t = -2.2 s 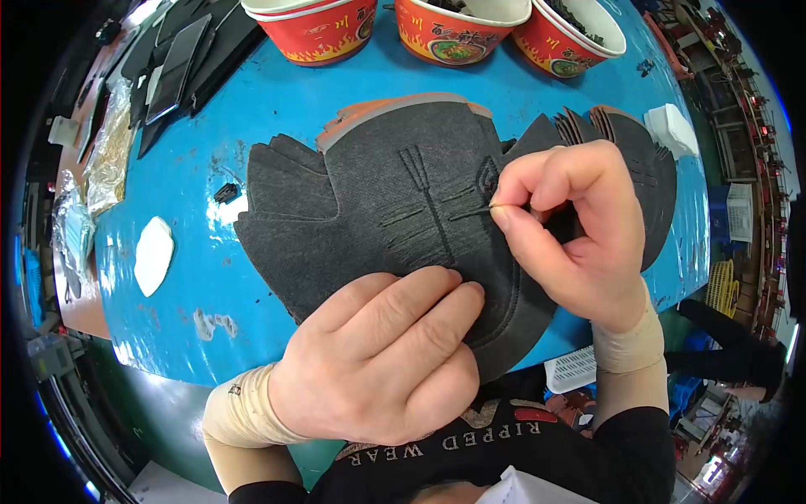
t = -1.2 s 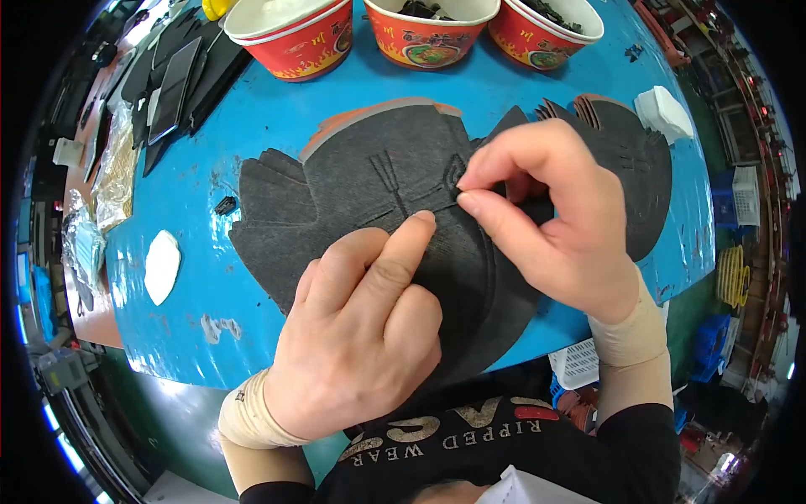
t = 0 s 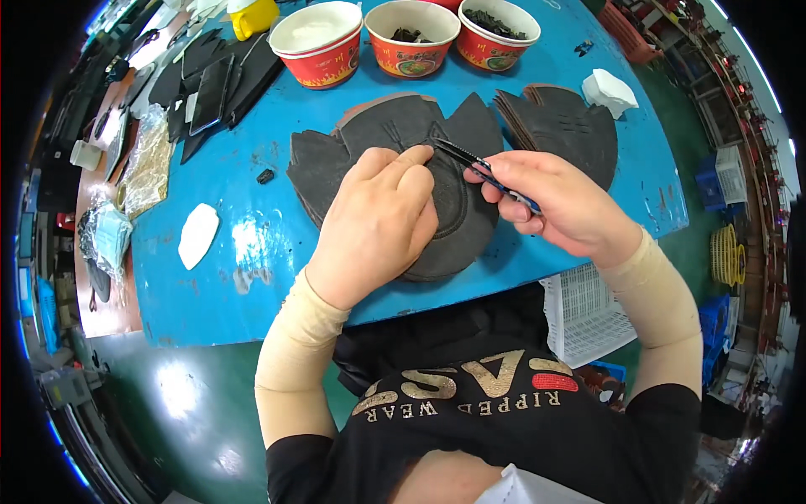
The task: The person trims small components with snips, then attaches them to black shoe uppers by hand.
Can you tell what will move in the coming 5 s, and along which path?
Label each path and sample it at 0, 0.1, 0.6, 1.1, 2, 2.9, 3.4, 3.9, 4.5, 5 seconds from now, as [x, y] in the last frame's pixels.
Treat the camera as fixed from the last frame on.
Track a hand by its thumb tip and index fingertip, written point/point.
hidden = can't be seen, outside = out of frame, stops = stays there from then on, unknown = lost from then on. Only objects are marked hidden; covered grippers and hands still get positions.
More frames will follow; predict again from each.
blue-handled thread snips: [485, 173] [483, 172] [475, 168] [471, 167] [462, 112] [584, 298] [586, 282] [528, 213] [519, 230] [519, 230]
small bundle of black strips: hidden hidden hidden hidden hidden hidden hidden hidden [434, 307] [428, 289]
left hand: [423, 198]/[419, 190] [422, 201]/[418, 193] [425, 205]/[418, 198] [426, 205]/[420, 197] [415, 200]/[411, 197] [406, 206]/[404, 200] [408, 208]/[406, 200] [399, 232]/[390, 225] [456, 329]/[450, 279] [444, 304]/[436, 261]
right hand: [495, 159]/[475, 181] [489, 162]/[476, 186] [480, 166]/[472, 188] [472, 163]/[466, 186] [451, 129]/[455, 94] [581, 308]/[584, 302] [574, 282]/[577, 275] [528, 228]/[533, 207] [453, 307]/[461, 290] [442, 293]/[451, 262]

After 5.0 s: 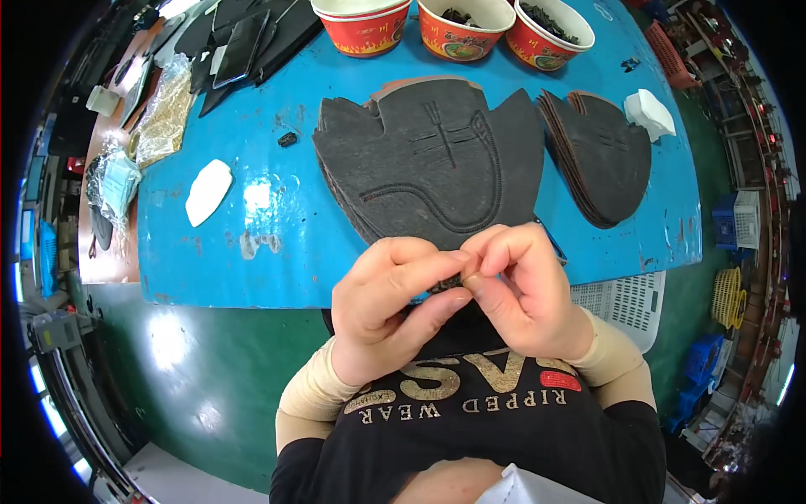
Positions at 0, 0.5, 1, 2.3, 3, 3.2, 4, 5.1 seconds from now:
blue-handled thread snips: [552, 243] [552, 243] hidden hidden hidden hidden [544, 235] [488, 195]
small bundle of black strips: [447, 283] [442, 278] [408, 262] hidden hidden hidden hidden hidden
thin black trim strip: hidden hidden [450, 238] [432, 152] [434, 149] [439, 149] hidden hidden
left hand: [460, 301]/[462, 257] [457, 297]/[461, 254] [431, 267]/[433, 245] [421, 241]/[419, 222] [424, 210]/[424, 198] [425, 209]/[424, 199] [423, 200]/[421, 191] [431, 206]/[425, 194]
right hand: [459, 290]/[476, 260] [456, 281]/[475, 258] [481, 232]/[502, 204] [454, 152]/[466, 134] [452, 148]/[459, 135] [468, 146]/[485, 133] [542, 248]/[546, 219] [489, 169]/[461, 205]

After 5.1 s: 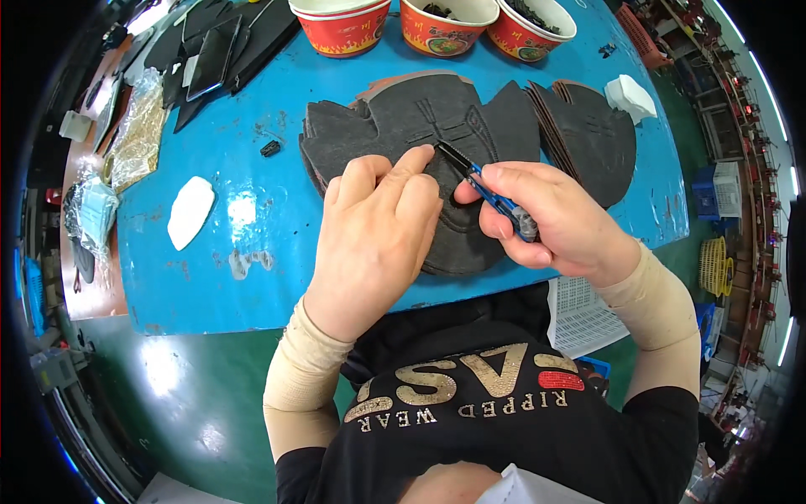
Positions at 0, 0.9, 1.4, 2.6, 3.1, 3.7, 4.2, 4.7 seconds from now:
blue-handled thread snips: [489, 192] [512, 110] [444, 97] [615, 267] [582, 309] [541, 208] [547, 214] [547, 214]
left hand: [429, 206]/[425, 195] [422, 200]/[422, 190] [419, 197]/[420, 187] [402, 202]/[404, 193] [426, 190]/[427, 180] [401, 285]/[399, 279] [401, 234]/[402, 222] [404, 230]/[406, 224]
right hand: [488, 165]/[461, 203] [476, 129]/[488, 105] [429, 129]/[437, 104] [589, 294]/[593, 290] [576, 319]/[576, 317] [547, 222]/[554, 202] [541, 171]/[532, 152] [457, 171]/[449, 151]

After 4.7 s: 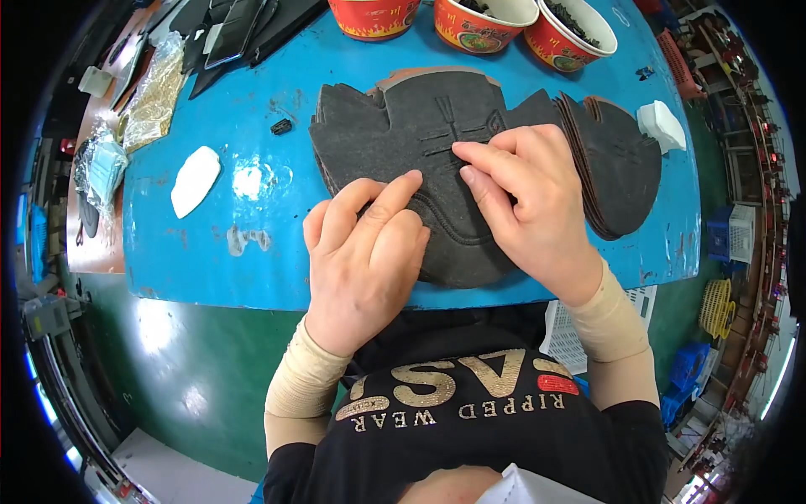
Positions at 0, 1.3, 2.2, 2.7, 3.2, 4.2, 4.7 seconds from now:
small bundle of black strips: hidden hidden [397, 301] [405, 298] [413, 295] [279, 247] [244, 233]
small bundle of black strips: [281, 126] [281, 126] [281, 126] [281, 126] [281, 126] [390, 185] [461, 229]
left hand: [406, 230]/[408, 224] [411, 214]/[413, 206] [413, 290]/[425, 281] [449, 315]/[444, 290] [393, 288]/[407, 228] [313, 149]/[316, 141] [465, 254]/[468, 220]
right hand: [470, 176]/[465, 154] [471, 182]/[455, 153] [583, 312]/[576, 303] [543, 323]/[547, 304] [487, 276]/[481, 272] [511, 256]/[519, 231] [489, 249]/[495, 242]

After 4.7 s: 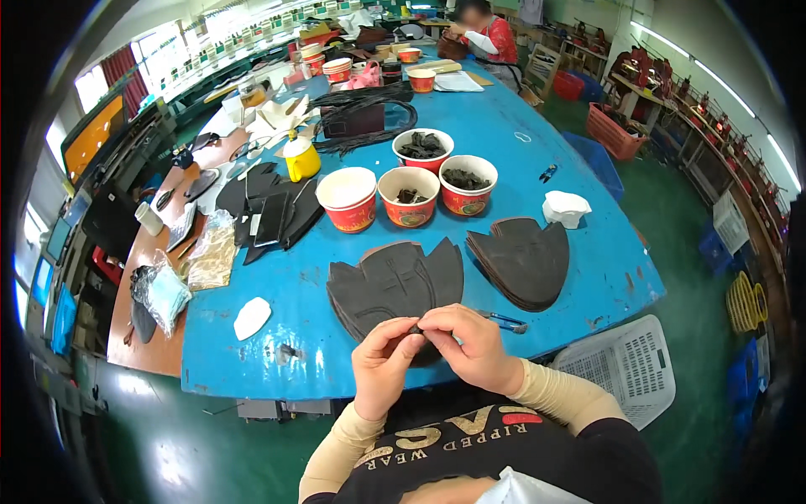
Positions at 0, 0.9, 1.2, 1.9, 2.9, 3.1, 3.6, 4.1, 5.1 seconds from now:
small bundle of black strips: [416, 330] [419, 340] [417, 347] hidden hidden hidden hidden [410, 353] [398, 360]
left hand: [418, 341]/[414, 321] [425, 348]/[415, 336] [425, 354]/[415, 342] [398, 354]/[401, 332] [418, 324]/[420, 303] [419, 322]/[421, 299] [417, 322]/[420, 297] [414, 364]/[406, 344] [404, 361]/[390, 347]
right hand: [428, 333]/[425, 324] [429, 344]/[430, 330] [431, 344]/[432, 334] [428, 271]/[432, 255] [427, 282]/[427, 270] [445, 275]/[436, 269] [448, 297]/[432, 286] [420, 368]/[424, 352] [424, 338]/[427, 322]

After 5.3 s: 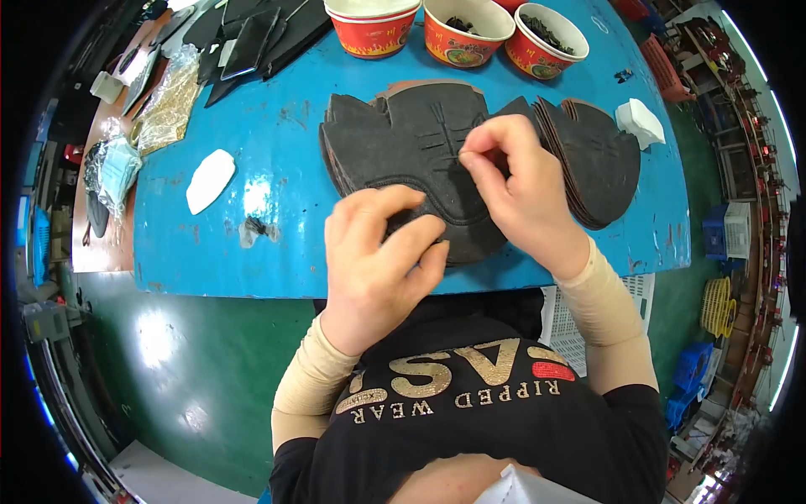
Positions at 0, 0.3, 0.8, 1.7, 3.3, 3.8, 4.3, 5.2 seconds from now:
left hand: [420, 245]/[424, 224] [424, 245]/[430, 224] [433, 209]/[442, 187] [429, 215]/[434, 202] [429, 213]/[434, 200] [429, 211]/[434, 195] [426, 211]/[431, 193] [423, 213]/[426, 196]
right hand: [469, 159]/[484, 148] [456, 158]/[464, 147] [481, 152]/[472, 140] [456, 161]/[462, 152] [453, 155]/[448, 148] [439, 160]/[443, 151] [484, 163]/[475, 146] [508, 160]/[503, 148]

